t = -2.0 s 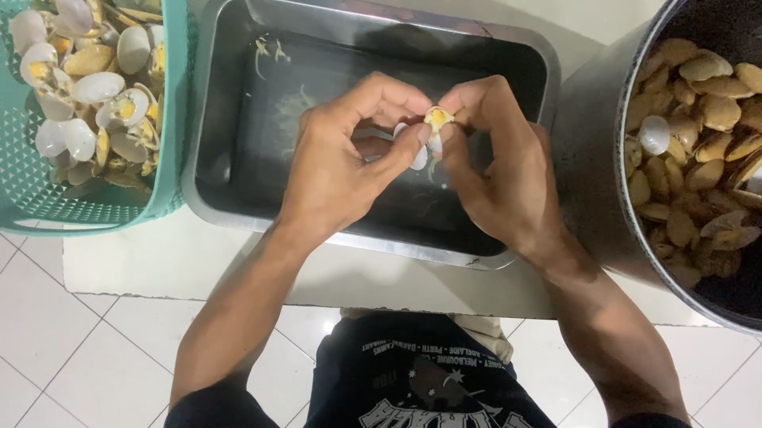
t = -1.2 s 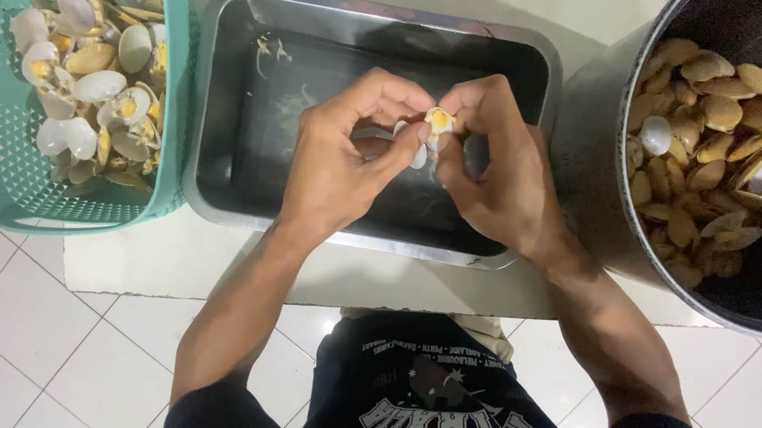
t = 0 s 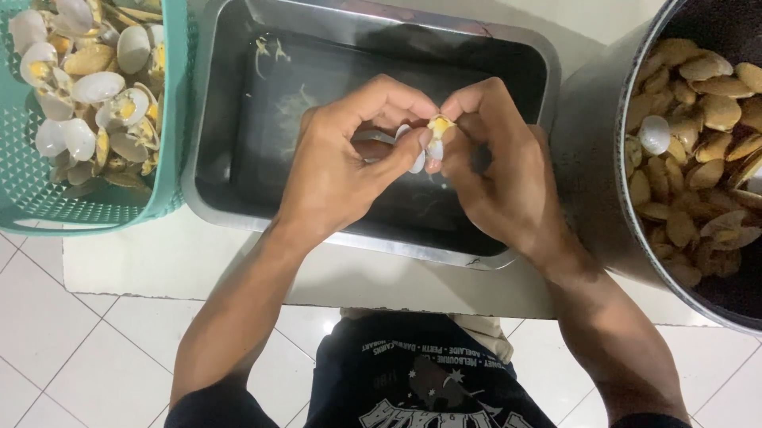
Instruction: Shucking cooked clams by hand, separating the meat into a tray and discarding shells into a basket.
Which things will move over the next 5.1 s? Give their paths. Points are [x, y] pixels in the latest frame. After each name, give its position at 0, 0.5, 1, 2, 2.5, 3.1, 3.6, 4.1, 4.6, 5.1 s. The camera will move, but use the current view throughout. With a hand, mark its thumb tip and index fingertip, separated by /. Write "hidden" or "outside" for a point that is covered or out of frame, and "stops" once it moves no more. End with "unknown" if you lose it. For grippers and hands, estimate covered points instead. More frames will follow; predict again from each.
opened white clam with yellow meat: [430, 138] [427, 140] [429, 133] [417, 134] [397, 138] [403, 144] [410, 118] [405, 115] [407, 113] [417, 123]
left hand: [428, 130]/[432, 121] [426, 134]/[433, 124] [435, 135]/[426, 121] [422, 133]/[421, 131] [389, 139]/[393, 132] [400, 141]/[399, 137] [409, 116]/[408, 106] [413, 107]/[405, 97] [425, 126]/[411, 93] [416, 128]/[418, 108]
right hand: [449, 136]/[445, 124] [446, 125]/[444, 127] [447, 122]/[449, 122] [463, 109]/[455, 115] [466, 160]/[440, 150] [473, 184]/[445, 158] [450, 122]/[431, 97] [462, 127]/[415, 106] [482, 141]/[415, 104] [433, 131]/[433, 104]

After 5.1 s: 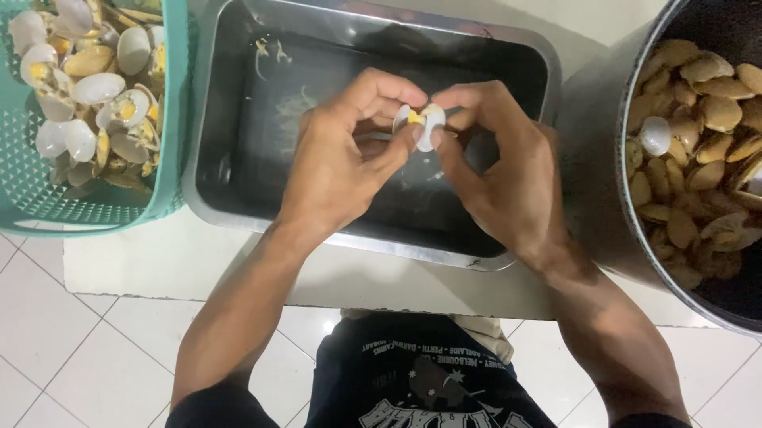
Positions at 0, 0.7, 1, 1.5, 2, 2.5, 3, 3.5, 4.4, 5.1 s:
opened white clam with yellow meat: [420, 124] [426, 139] [424, 140] [408, 162] [428, 138] [427, 142] [424, 142] [428, 138] [430, 128] [434, 132]
left hand: [420, 128]/[422, 109] [432, 145]/[434, 127] [422, 143]/[423, 134] [391, 163]/[403, 159] [433, 144]/[431, 137] [434, 143]/[433, 136] [430, 145]/[423, 131] [428, 144]/[425, 131] [428, 131]/[425, 127] [436, 141]/[429, 132]
right hand: [437, 132]/[437, 105] [444, 122]/[446, 132] [463, 118]/[454, 136] [480, 160]/[447, 149] [439, 135]/[445, 131] [446, 130]/[446, 138] [442, 123]/[439, 136] [462, 117]/[455, 116] [438, 149]/[442, 114] [443, 140]/[444, 119]

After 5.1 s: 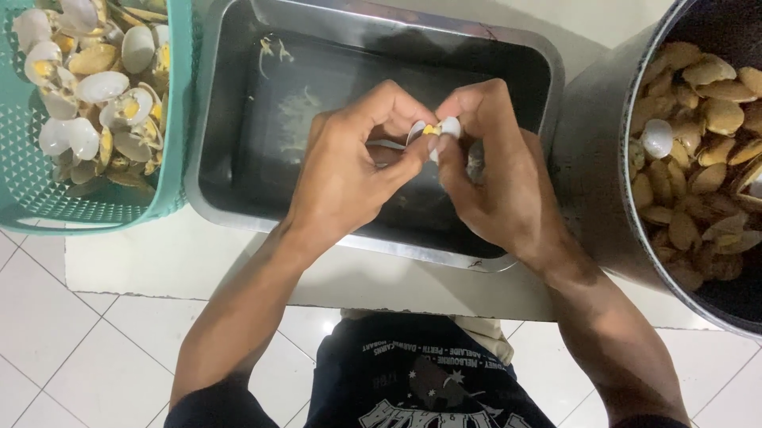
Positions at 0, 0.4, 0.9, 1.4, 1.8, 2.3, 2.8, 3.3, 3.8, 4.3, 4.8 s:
opened white clam with yellow meat: [435, 133] [435, 135] [436, 137] [437, 140] [437, 138] [427, 120] [407, 133] [407, 129] [432, 138] stops
left hand: [436, 142]/[430, 133] [438, 142]/[430, 137] [437, 144]/[433, 137] [439, 143]/[432, 137] [438, 139]/[435, 136] [424, 127]/[421, 122] [383, 138]/[391, 143] [393, 128]/[397, 130] [433, 139]/[429, 136] [432, 136]/[430, 129] [436, 139]/[434, 131]
right hand: [443, 142]/[445, 120] [441, 142]/[443, 120] [447, 138]/[450, 124] [460, 122]/[455, 129] [462, 119]/[457, 126] [434, 132]/[459, 158] [471, 163]/[433, 150] [438, 136]/[442, 118] [448, 121]/[446, 135] [441, 139]/[446, 132] [457, 122]/[444, 134]

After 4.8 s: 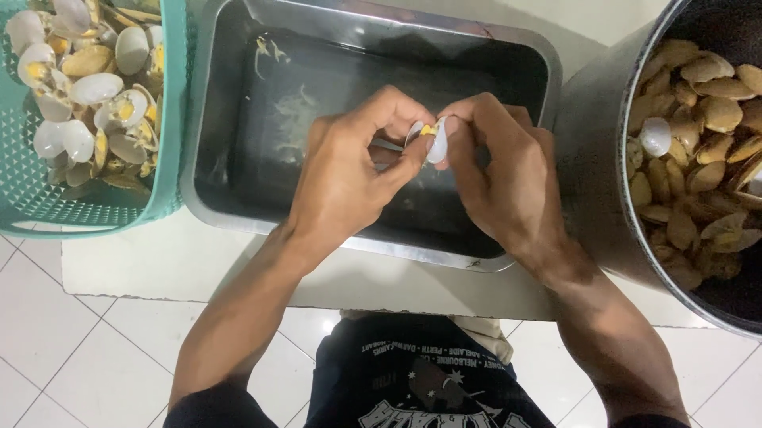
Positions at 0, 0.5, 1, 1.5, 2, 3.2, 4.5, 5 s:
opened white clam with yellow meat: [431, 137] [412, 117] [416, 117] [428, 129] [428, 135] [424, 140] hidden [36, 57]
left hand: [432, 140]/[430, 132] [406, 115]/[403, 115] [414, 115]/[409, 113] [429, 135]/[423, 128] [429, 137]/[427, 129] [415, 118]/[417, 120] unknown
right hand: [453, 122]/[441, 135] [478, 156]/[455, 159] [437, 128]/[449, 136] [448, 125]/[461, 152] [448, 126]/[470, 163] [448, 123]/[448, 131] [446, 136]/[438, 130] [447, 138]/[438, 132]

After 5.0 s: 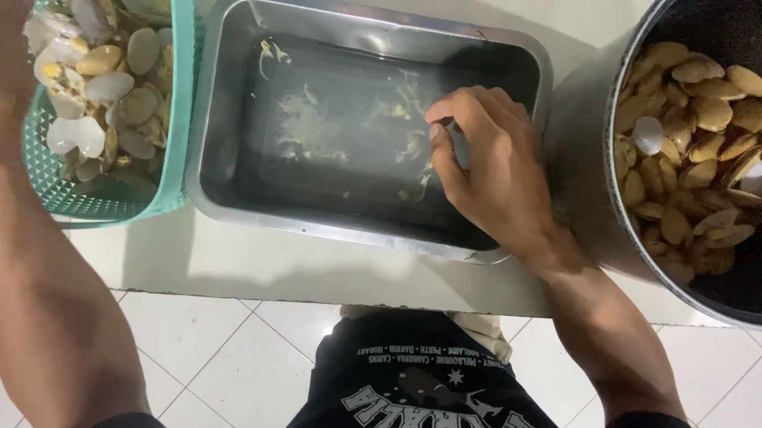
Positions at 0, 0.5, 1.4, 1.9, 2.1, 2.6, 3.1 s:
closed tan clam: hidden hidden [750, 85] [750, 82] [741, 72] outside [443, 88]
right hand: [441, 131]/[433, 126] [450, 132]/[461, 142] [434, 123]/[432, 129] [432, 85]/[428, 88] [439, 80]/[435, 78] [466, 112]/[470, 98] [448, 105]/[459, 85]

